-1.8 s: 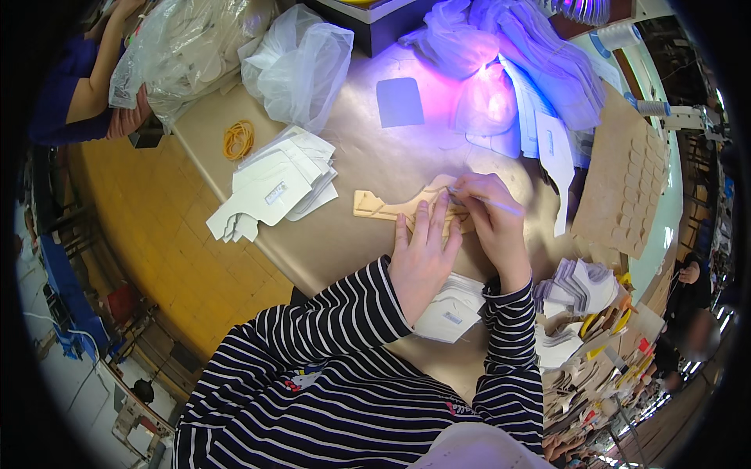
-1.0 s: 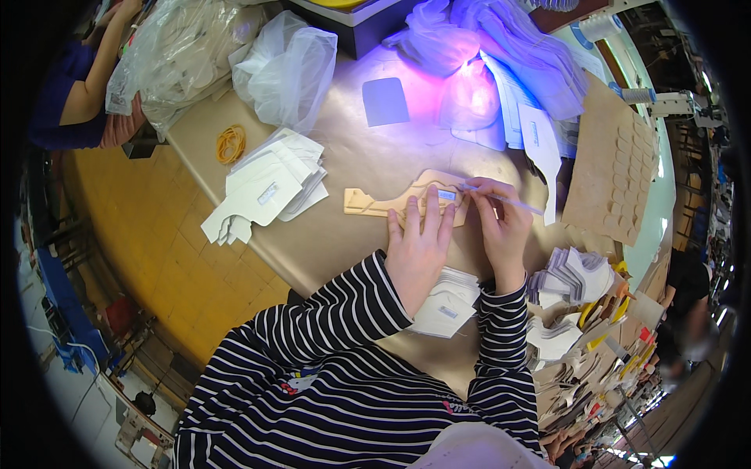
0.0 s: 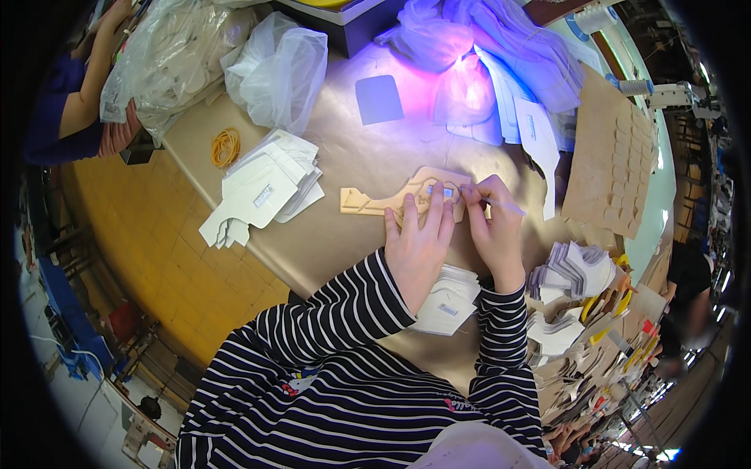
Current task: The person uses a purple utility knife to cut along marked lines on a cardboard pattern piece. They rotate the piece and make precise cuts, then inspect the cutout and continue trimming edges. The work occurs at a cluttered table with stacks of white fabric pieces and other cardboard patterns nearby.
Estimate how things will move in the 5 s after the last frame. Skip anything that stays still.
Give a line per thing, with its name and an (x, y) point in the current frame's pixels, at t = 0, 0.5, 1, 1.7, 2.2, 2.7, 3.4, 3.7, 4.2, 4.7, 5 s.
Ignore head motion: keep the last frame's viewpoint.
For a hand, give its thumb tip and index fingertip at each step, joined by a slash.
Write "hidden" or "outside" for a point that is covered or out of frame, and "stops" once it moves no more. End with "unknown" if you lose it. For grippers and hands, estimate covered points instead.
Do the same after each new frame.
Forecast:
tan cardboard pattern template: (410, 196) (410, 195) (410, 194) (412, 194) (412, 193) (412, 191) (371, 194) (443, 177) (445, 179) (451, 176) (452, 177)
thin purple pen-like knife: (490, 199) (507, 201) (491, 211) (490, 216) (476, 228) (464, 242) (412, 191) (395, 202) (401, 223) (406, 214) (409, 208)
left hand: (434, 235)/(445, 199) (434, 235)/(446, 198) (420, 232)/(442, 196) (416, 228)/(440, 198) (417, 227)/(440, 197) (421, 229)/(441, 197) (434, 236)/(437, 207) (443, 233)/(447, 202) (448, 227)/(449, 189) (443, 234)/(446, 200) (446, 236)/(452, 203)
right hand: (471, 198)/(472, 196) (480, 195)/(485, 195) (469, 201)/(472, 202) (467, 209)/(468, 205) (459, 223)/(459, 217) (456, 232)/(450, 229) (397, 203)/(391, 200) (373, 210)/(372, 204) (375, 222)/(381, 212) (381, 219)/(390, 208) (381, 210)/(388, 200)

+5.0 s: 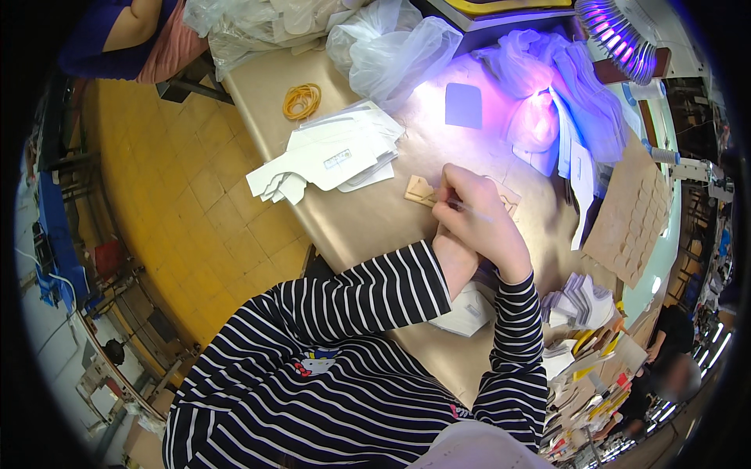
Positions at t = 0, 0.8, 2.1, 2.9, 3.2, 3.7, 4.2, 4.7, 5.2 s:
tan cardboard pattern template: (498, 193) (492, 192) (477, 211) (444, 192) (488, 194) (457, 201) (456, 200) (453, 196) (459, 199)
thin purple pen-like knife: (467, 210) (473, 214) (515, 203) (482, 219) (464, 215) (501, 232) (493, 226) (469, 222) (510, 211)
left hand: (479, 246)/(491, 216) (470, 251)/(481, 225) (446, 205)/(484, 192) (432, 191)/(485, 174) (442, 190)/(488, 176) (441, 184)/(490, 177) (446, 183)/(492, 175) (447, 185)/(495, 175) (436, 181)/(495, 171)
right hand: (441, 205)/(450, 197) (448, 210)/(452, 203) (520, 199)/(525, 199) (460, 211)/(463, 207) (453, 212)/(460, 207) (473, 217)/(483, 218) (473, 213)/(477, 208) (459, 216)/(463, 203) (485, 200)/(493, 196)

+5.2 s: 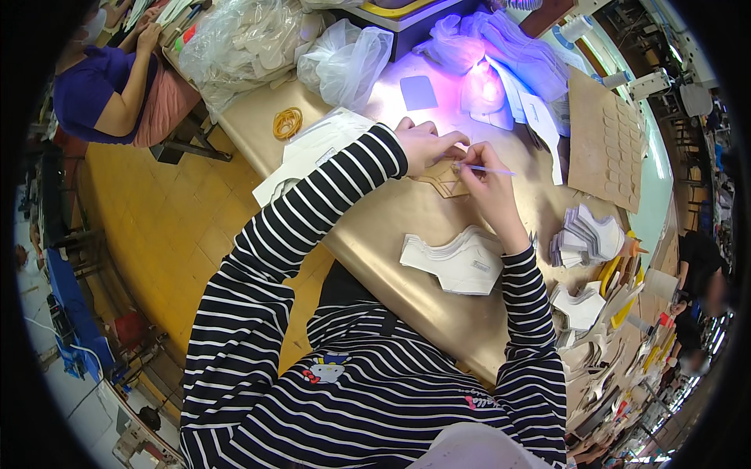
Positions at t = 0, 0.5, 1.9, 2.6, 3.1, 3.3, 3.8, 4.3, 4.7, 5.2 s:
tan cardboard pattern template: (441, 176) (440, 177) (444, 174) (445, 173) (450, 171) (455, 169) (465, 227) (466, 217) stops
thin purple pen-like knife: (486, 169) (472, 152) (478, 192) (499, 189) (530, 193) (539, 212) (540, 238) (534, 233) stops
white fabric piece with label: hidden hidden hidden hidden (479, 185) (479, 185) (479, 185) (464, 170) (447, 68) (467, 61)
left hand: (417, 166)/(464, 143) (410, 179)/(455, 140) (408, 175)/(462, 149) (410, 178)/(461, 148) (413, 171)/(459, 136) (415, 182)/(439, 141) (411, 209)/(429, 181) (432, 177)/(428, 140) (434, 77)/(430, 62) (412, 40)/(447, 47)
right hand: (461, 166)/(467, 161) (460, 157)/(465, 153) (460, 197)/(462, 196) (476, 187)/(478, 186) (522, 187)/(525, 185) (527, 204)/(530, 202) (531, 224)/(534, 222) (526, 224)/(529, 220) (523, 223)/(524, 220) (521, 224)/(522, 221)

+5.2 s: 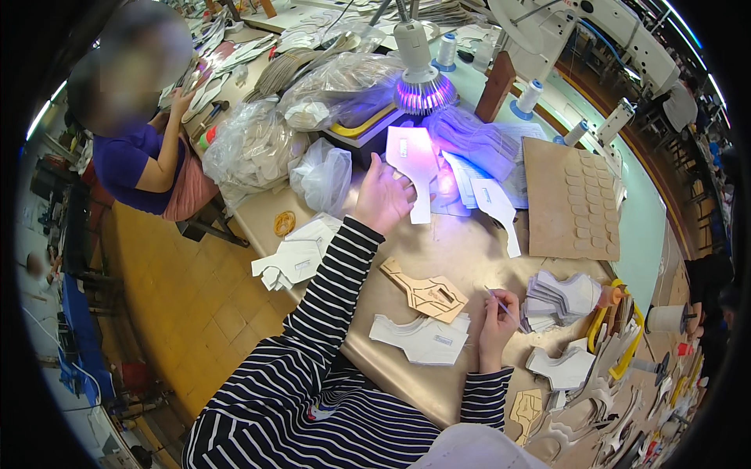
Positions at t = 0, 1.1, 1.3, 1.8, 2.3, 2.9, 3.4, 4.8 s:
tan cardboard pattern template: (428, 294) (428, 294) (428, 294) (435, 297) (448, 294) (456, 281) (442, 307) (437, 324)
thin purple pen-like knife: (503, 307) (501, 307) (503, 303) (499, 302) (489, 299) (477, 295) (480, 285) (470, 339)
white fabric piece with label: (413, 164) (408, 192) (400, 205) (403, 211) stops
dark blue thread snips: hidden hidden hidden hidden (498, 319) (509, 339) (504, 343) (504, 343)
left hand: (373, 151)/(406, 150) (381, 172)/(408, 175) (383, 179)/(384, 174) (406, 296)/(428, 277) (426, 302)/(432, 278) (415, 303)/(427, 280) (404, 311)/(429, 303) (442, 349)/(442, 328)
right hand: (492, 298)/(493, 296) (491, 297)/(492, 294) (492, 293)/(493, 290) (491, 293)/(492, 288) (491, 315)/(505, 301) (504, 333)/(505, 327) (476, 296)/(485, 289) (472, 348)/(477, 340)

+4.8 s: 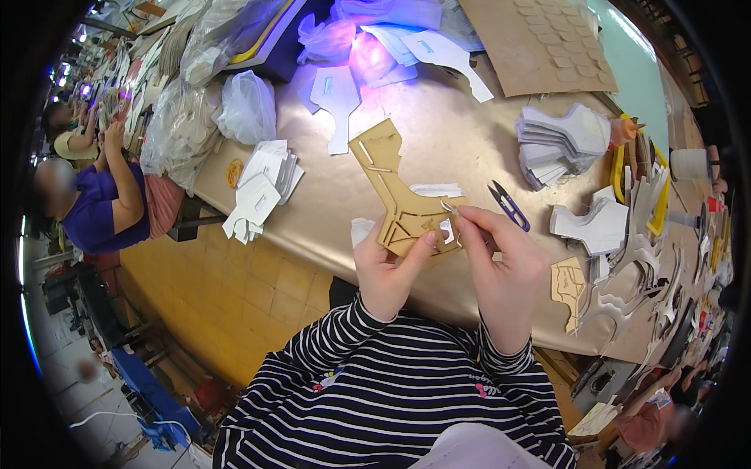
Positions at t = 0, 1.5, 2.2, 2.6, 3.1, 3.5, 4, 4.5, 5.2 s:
tan cardboard pattern template: (402, 205) (424, 250) (420, 258) (421, 259) (417, 253) (417, 251) (417, 250) (415, 256) (418, 259)
left hand: (429, 237)/(422, 210) (421, 266)/(431, 249) (423, 267)/(427, 249) (422, 271)/(429, 255) (420, 274)/(429, 264) (417, 271)/(426, 260) (414, 272)/(425, 265) (415, 280)/(426, 273) (417, 286)/(429, 276)
right hand: (463, 224)/(466, 211) (449, 254)/(441, 246) (443, 260)/(439, 253) (442, 254)/(446, 244) (439, 263)/(434, 250) (433, 259)/(430, 252) (438, 253)/(440, 248) (434, 262)/(426, 261) (441, 261)/(426, 260)

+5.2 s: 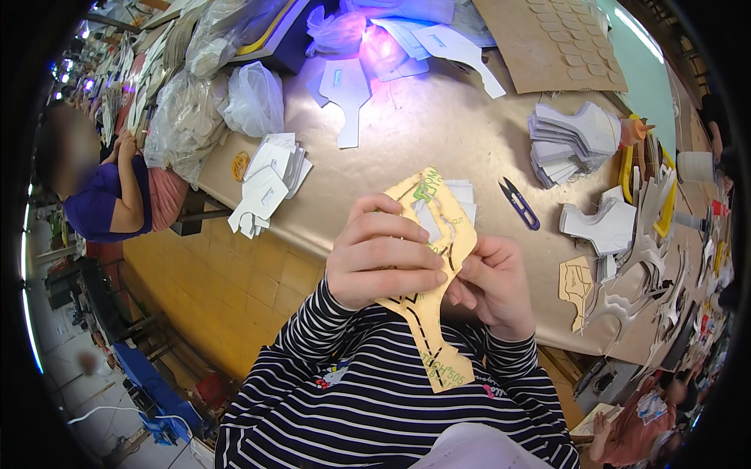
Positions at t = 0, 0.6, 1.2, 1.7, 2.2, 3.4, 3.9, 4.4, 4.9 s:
tan cardboard pattern template: (432, 256) (432, 250) (433, 251) (435, 249) (434, 222) (430, 248) stops
left hand: (430, 283)/(443, 273) (426, 273)/(439, 264) (426, 278)/(444, 267) (424, 277)/(442, 274) (386, 234)/(367, 168) (450, 281)/(453, 239) (447, 274)/(451, 237) (447, 283)/(454, 246) (452, 278)/(458, 240)
right hand: (454, 258)/(439, 257) (453, 255)/(448, 249) (456, 250)/(452, 238) (469, 246)/(446, 244) (473, 238)/(460, 228) (461, 264)/(462, 256) (452, 263)/(458, 258) (458, 268)/(461, 261) (459, 261)/(465, 256)

